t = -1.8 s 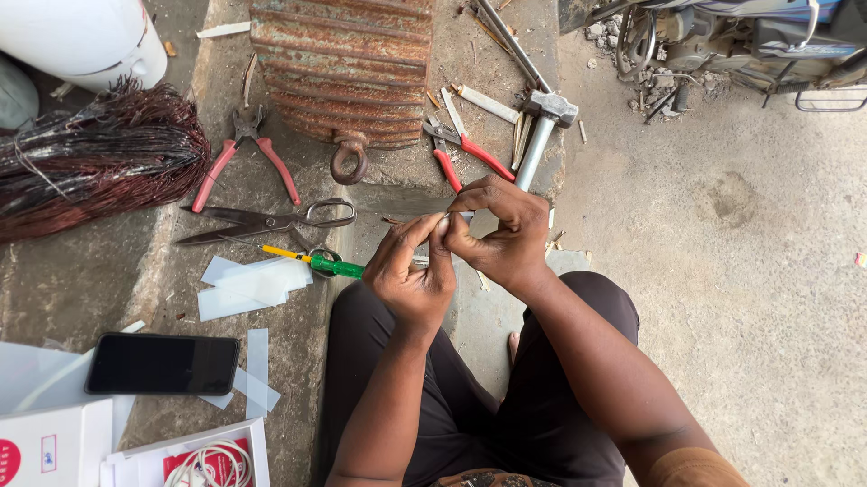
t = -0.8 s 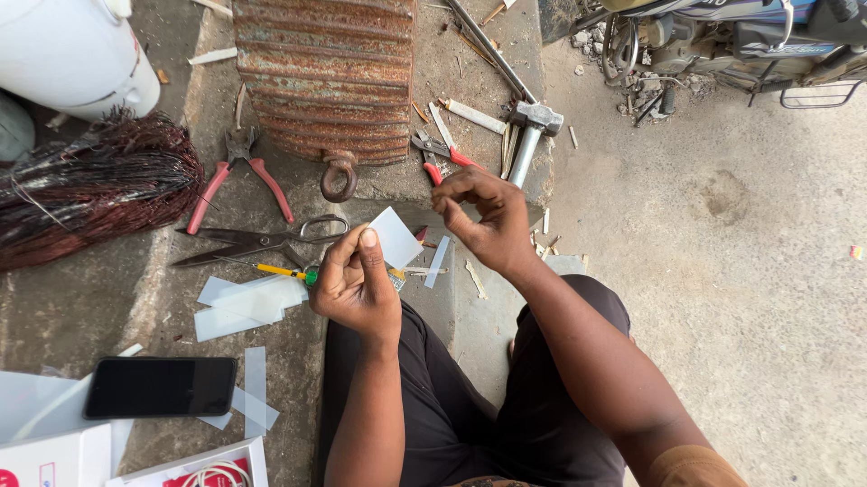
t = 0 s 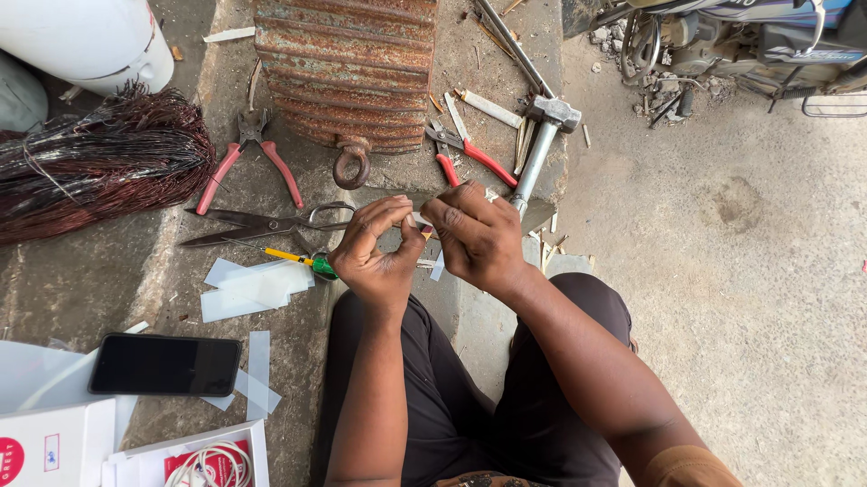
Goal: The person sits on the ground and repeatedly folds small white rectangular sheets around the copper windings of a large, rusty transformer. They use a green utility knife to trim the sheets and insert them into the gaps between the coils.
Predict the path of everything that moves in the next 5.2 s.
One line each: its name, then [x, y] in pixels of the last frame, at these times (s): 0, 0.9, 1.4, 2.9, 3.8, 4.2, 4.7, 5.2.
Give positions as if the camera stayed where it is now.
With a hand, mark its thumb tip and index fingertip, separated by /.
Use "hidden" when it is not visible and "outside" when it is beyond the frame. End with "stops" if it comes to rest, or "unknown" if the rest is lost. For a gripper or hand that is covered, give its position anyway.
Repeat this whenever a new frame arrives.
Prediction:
white rectangular insulation sheet: [419, 221] [438, 218] [440, 232] [438, 180] [433, 201] [437, 208] [449, 208] [462, 195]
left hand: [408, 215]/[405, 202] [422, 206]/[418, 193] [422, 213]/[421, 206] [398, 194]/[400, 183] [418, 189]/[419, 180] [415, 197]/[417, 191] [422, 200]/[423, 191] [438, 209]/[433, 195]
right hand: [438, 225]/[426, 207] [448, 194]/[446, 191] [447, 209]/[447, 205] [467, 191]/[460, 176] [433, 225]/[427, 178] [435, 230]/[428, 189] [441, 230]/[437, 189] [454, 218]/[451, 177]

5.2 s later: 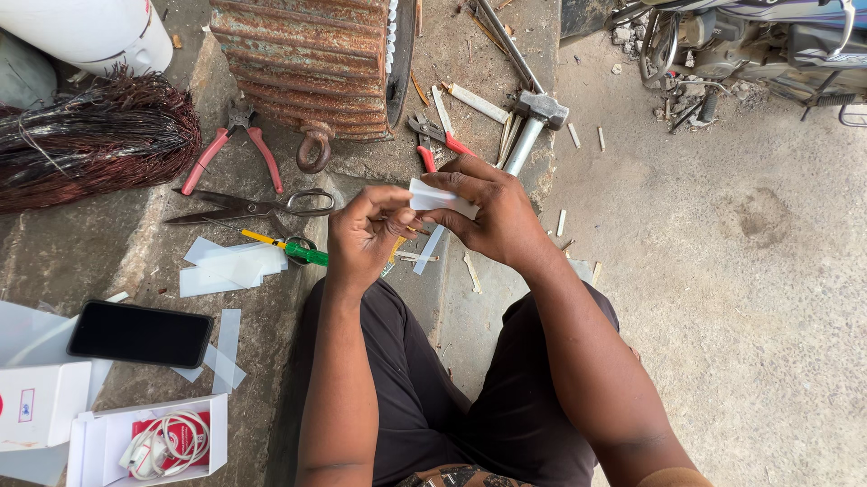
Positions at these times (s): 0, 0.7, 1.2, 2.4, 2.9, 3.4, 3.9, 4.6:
white rectangular insulation sheet: [436, 198] [426, 201] [423, 217] [401, 98] [403, 82] [408, 79] [411, 79] [387, 77]
left hand: [411, 211]/[409, 196] [399, 203]/[398, 182] [396, 207]/[395, 202] [456, 183]/[453, 183] [452, 181]/[452, 180] [446, 181]/[445, 180] [443, 182]/[443, 182] [440, 171]/[438, 165]
right hand: [427, 221]/[425, 179] [419, 224]/[417, 188] [414, 239]/[409, 201] [390, 88]/[390, 84] [398, 98]/[398, 78] [404, 95]/[412, 78] [407, 97]/[416, 73] [393, 81]/[395, 75]

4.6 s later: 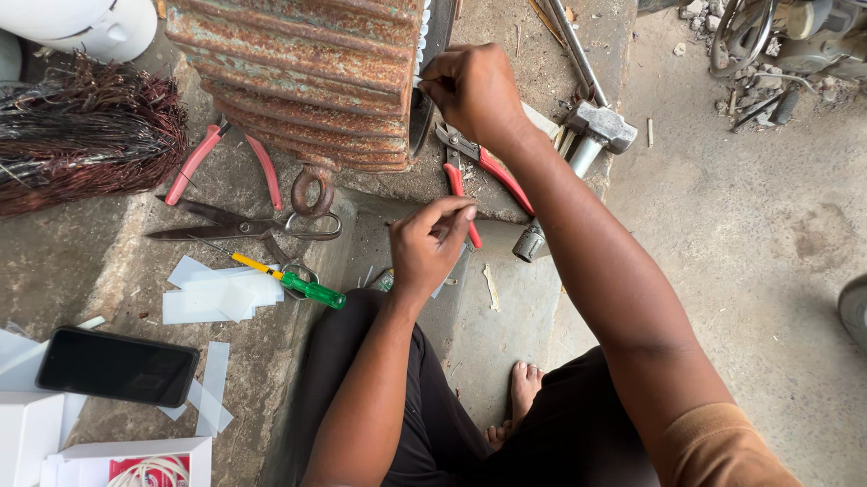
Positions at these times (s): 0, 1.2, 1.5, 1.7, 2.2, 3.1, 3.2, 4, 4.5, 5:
white rectangular insulation sheet: hidden hidden hidden hidden hidden hidden hidden [194, 329] [229, 303] [231, 320]
left hand: [470, 208]/[469, 200] outside/[254, 16] outside/[257, 16] outside/[258, 19] [258, 6]/[263, 25] [267, 5]/[268, 17] [228, 15]/[236, 25] [161, 382]/[147, 366] [193, 368]/[159, 353] [212, 336]/[168, 322]
right hand: [424, 87]/[427, 81] [421, 84]/[424, 77] [418, 80]/[421, 75] [418, 82]/[420, 76] [416, 86]/[422, 76] [435, 84]/[426, 78] [468, 48]/[460, 49] [208, 346]/[192, 307] [262, 321]/[251, 294] [262, 311]/[274, 300]

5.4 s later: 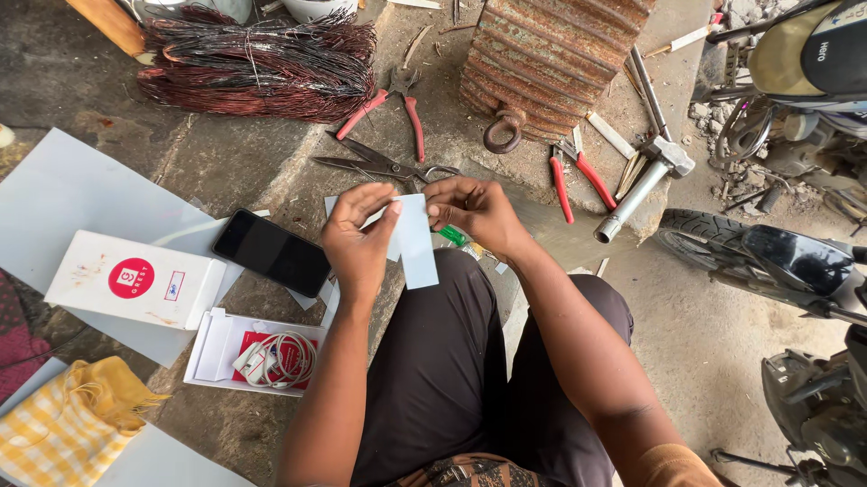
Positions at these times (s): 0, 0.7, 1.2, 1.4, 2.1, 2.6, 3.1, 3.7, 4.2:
white rectangular insulation sheet: [416, 241] [442, 251] [443, 254] [439, 252] [444, 244] [433, 253] [449, 249] [444, 241] [453, 248]
left hand: [397, 206]/[381, 184] [418, 213]/[418, 201] [426, 216]/[423, 200] [432, 212]/[429, 196] [431, 200]/[425, 188] [433, 206]/[431, 192] [437, 205]/[437, 190] [441, 206]/[436, 187] [448, 216]/[441, 197]
right hand: [430, 213]/[424, 198] [442, 213]/[435, 207] [444, 214]/[441, 207] [449, 214]/[445, 209] [453, 203]/[448, 193] [451, 211]/[450, 201] [466, 209]/[452, 206] [459, 202]/[455, 194] [460, 204]/[458, 197]

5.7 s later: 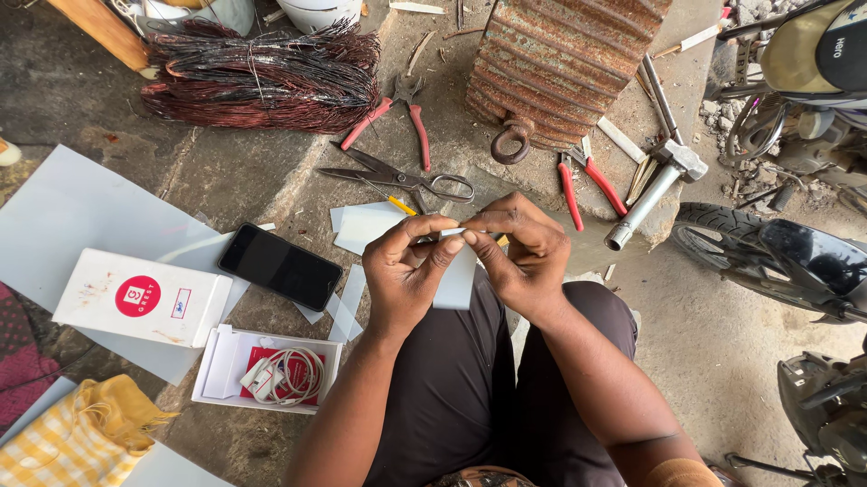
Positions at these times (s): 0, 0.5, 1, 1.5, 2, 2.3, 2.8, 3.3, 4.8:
white rectangular insulation sheet: [457, 272] [455, 264] [460, 262] [463, 264] [462, 252] [461, 257] [448, 258] [422, 252] [364, 257]
green-handled screwdriver with yellow sleeve: [406, 208] [406, 208] [406, 208] [406, 208] [406, 208] [406, 208] [406, 208] [406, 208] [479, 301]
left hand: [457, 241]/[451, 224] [454, 235]/[450, 224] [447, 234]/[450, 230] [456, 233]/[454, 222] [454, 237]/[455, 223] [449, 234]/[449, 227] [445, 226]/[443, 216] [414, 226]/[415, 220] [417, 322]/[391, 280]
right hand: [465, 233]/[467, 227] [472, 232]/[469, 224] [468, 233]/[472, 231] [473, 234]/[473, 225] [471, 229]/[472, 224] [463, 234]/[465, 227] [459, 230]/[458, 220] [426, 225]/[429, 224] [459, 300]/[424, 275]

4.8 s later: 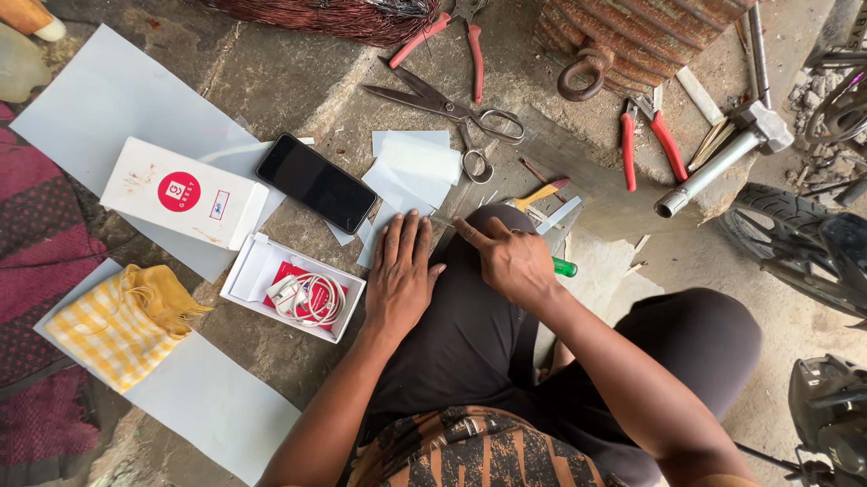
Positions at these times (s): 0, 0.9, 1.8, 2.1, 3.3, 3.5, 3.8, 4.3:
green-handled screwdriver with yellow sleeve: [522, 252] [498, 276] [492, 270] [490, 279] [524, 225] [524, 228] [532, 225] [524, 229]
left hand: [443, 266]/[423, 219] [441, 266]/[419, 216] [443, 262]/[422, 213] [441, 262]/[421, 214] [445, 243]/[409, 190] [445, 243]/[419, 190] [449, 245]/[418, 185] [440, 242]/[416, 192]
right hand: [490, 250]/[457, 218] [471, 268]/[447, 223] [470, 268]/[455, 218] [466, 271]/[444, 227] [479, 227]/[450, 195] [478, 234]/[449, 200] [482, 222]/[458, 194] [464, 231]/[452, 207]

